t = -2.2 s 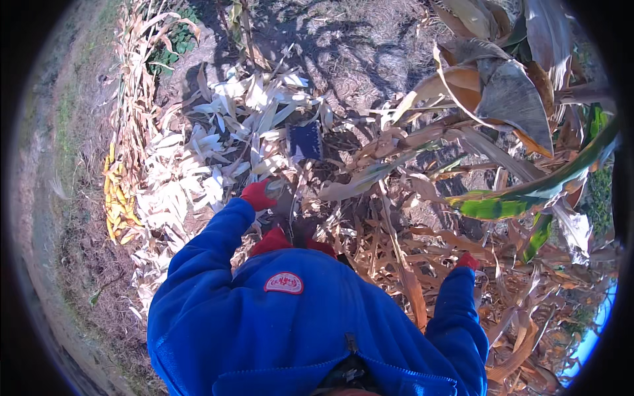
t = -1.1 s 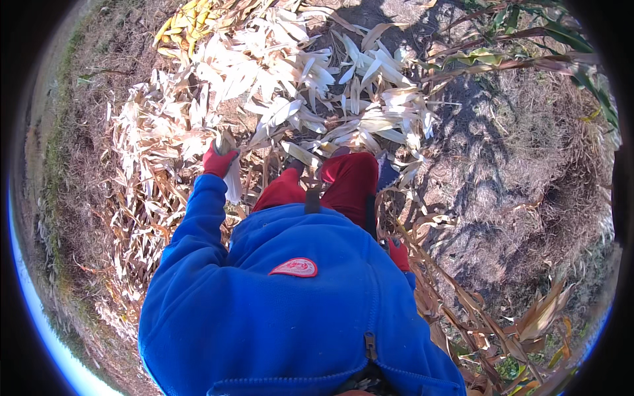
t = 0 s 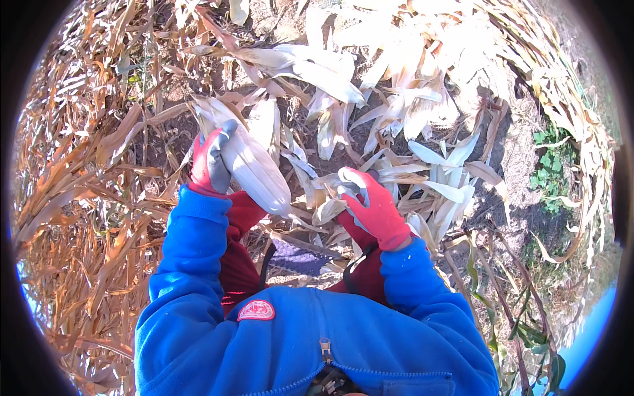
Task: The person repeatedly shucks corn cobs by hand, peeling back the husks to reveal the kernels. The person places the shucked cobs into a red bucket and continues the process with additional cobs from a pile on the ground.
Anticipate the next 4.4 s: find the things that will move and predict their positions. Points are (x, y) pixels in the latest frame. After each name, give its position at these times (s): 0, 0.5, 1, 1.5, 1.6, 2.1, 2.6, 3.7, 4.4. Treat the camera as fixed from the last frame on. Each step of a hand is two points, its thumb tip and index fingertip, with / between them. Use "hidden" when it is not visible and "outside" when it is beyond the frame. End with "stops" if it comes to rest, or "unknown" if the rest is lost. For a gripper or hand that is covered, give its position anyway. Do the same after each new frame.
corn ear in pale husk: (246, 158) (229, 199) (326, 261) (433, 262) (440, 268) (431, 215) (404, 216) (329, 200) (309, 303)
left hand: (224, 135)/(229, 122) (156, 183)/(192, 142) (286, 233)/(330, 227) (403, 280)/(416, 250) (401, 286)/(421, 258) (396, 236)/(395, 201) (386, 251)/(404, 217) (325, 203)/(352, 189) (310, 317)/(334, 302)
right hand: (344, 197)/(348, 172) (392, 263)/(384, 227) (359, 288)/(334, 247) (384, 282)/(427, 263) (393, 281)/(430, 265) (421, 256)/(405, 204) (378, 241)/(419, 243) (416, 237)/(417, 214) (402, 305)/(423, 286)

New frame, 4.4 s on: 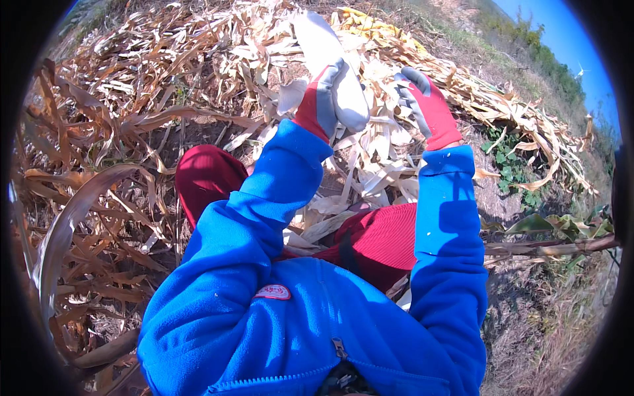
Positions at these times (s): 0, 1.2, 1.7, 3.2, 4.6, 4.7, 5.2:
corn ear in pale husk: (333, 71) (315, 34) (328, 48) (325, 47) (300, 51) (299, 49) (303, 45)
left hand: (336, 64)/(350, 66) (320, 47)/(326, 53) (313, 53)/(329, 53) (323, 63)/(326, 58) (290, 40)/(313, 43) (290, 39)/(314, 41) (305, 47)/(316, 52)
right hand: (401, 84)/(402, 72) (334, 73)/(342, 65) (349, 67)/(349, 66) (345, 69)/(355, 59) (361, 63)/(363, 54) (374, 64)/(365, 63) (322, 86)/(335, 70)

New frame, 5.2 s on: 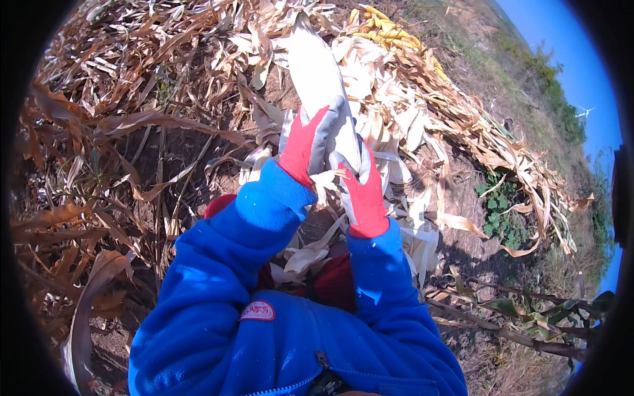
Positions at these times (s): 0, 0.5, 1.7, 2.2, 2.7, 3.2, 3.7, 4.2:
corn ear in pale husk: (323, 91) (377, 116) (368, 168) (361, 156) (361, 157) (370, 130) (353, 107) (281, 103)
left hand: (326, 104)/(338, 104) (367, 161)/(372, 135) (360, 128)/(384, 129) (352, 121)/(368, 118) (369, 155)/(375, 136) (380, 158)/(359, 116) (369, 141)/(346, 102) (257, 77)/(269, 69)
right hand: (338, 162)/(357, 135) (415, 147)/(408, 136) (388, 171)/(391, 178) (383, 168)/(386, 167) (388, 159)/(384, 160) (388, 153)/(388, 140) (408, 156)/(402, 145) (432, 150)/(421, 132)

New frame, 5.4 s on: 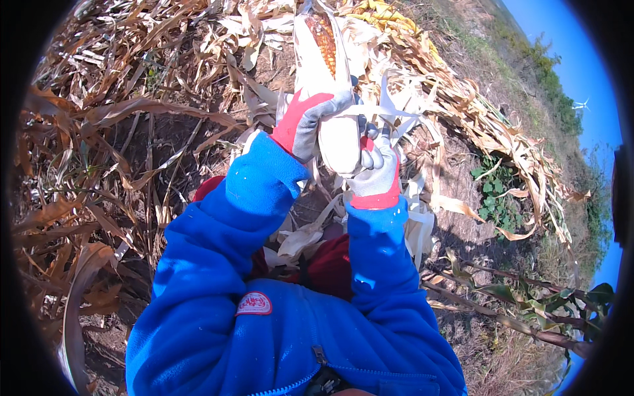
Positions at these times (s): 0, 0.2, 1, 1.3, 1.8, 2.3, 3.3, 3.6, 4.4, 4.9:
corn ear in pale husk: (329, 87) (322, 98) (310, 83) (331, 93) (375, 79) (335, 75) (314, 100) (321, 98) (288, 65) (351, 90)
left hand: (333, 103)/(349, 93) (312, 95)/(359, 85) (286, 48)/(324, 62) (317, 57)/(343, 69) (350, 100)/(343, 87) (354, 103)/(349, 93) (321, 96)/(327, 93) (329, 95)/(341, 94) (285, 50)/(301, 51) (346, 80)/(364, 92)
right hand: (380, 133)/(369, 126) (358, 136)/(342, 123) (474, 156)/(446, 135) (347, 126)/(320, 122) (350, 127)/(377, 112) (334, 143)/(363, 112) (344, 128)/(367, 106) (377, 124)/(361, 115) (369, 149)/(348, 142) (351, 141)/(337, 129)

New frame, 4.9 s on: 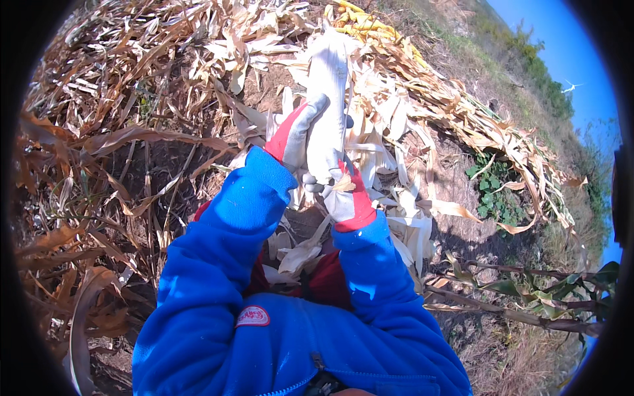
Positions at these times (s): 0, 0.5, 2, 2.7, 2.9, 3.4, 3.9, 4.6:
corn ear in pale husk: (327, 107) (328, 96) (378, 136) (391, 148) (387, 143) (329, 116) (380, 143) (385, 165)
left hand: (320, 99)/(341, 108) (339, 138)/(338, 120) (342, 183)/(346, 144) (358, 195)/(362, 160) (361, 194)/(376, 173) (335, 148)/(341, 151) (359, 186)/(353, 152) (377, 164)/(385, 181)
right hand: (332, 157)/(319, 146) (337, 155)/(336, 140) (409, 153)/(404, 143) (421, 160)/(416, 154) (427, 142)/(421, 135) (386, 140)/(384, 135) (396, 152)/(398, 146) (417, 169)/(413, 161)

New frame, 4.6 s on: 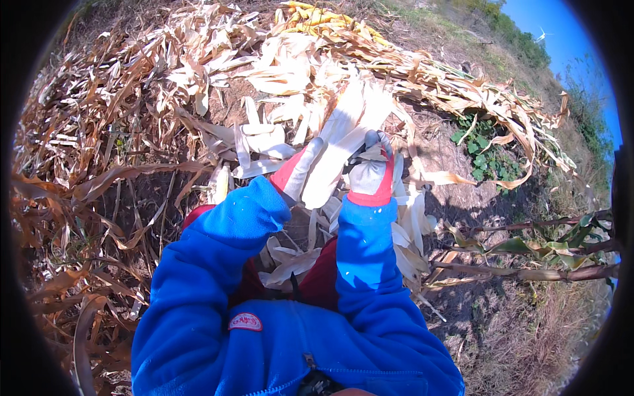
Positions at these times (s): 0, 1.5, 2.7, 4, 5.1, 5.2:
corn ear in pale husk: (337, 144) (266, 128) (253, 98) (320, 124) (345, 131) (341, 130)
left hand: (320, 143)/(340, 160) (274, 115)/(287, 115) (264, 104)/(274, 106) (318, 158)/(326, 137) (327, 174)/(333, 151) (327, 178)/(331, 155)
right hand: (375, 140)/(368, 133) (292, 154)/(292, 140) (414, 146)/(394, 132) (360, 140)/(372, 128) (348, 132)/(339, 118) (348, 133)/(344, 122)

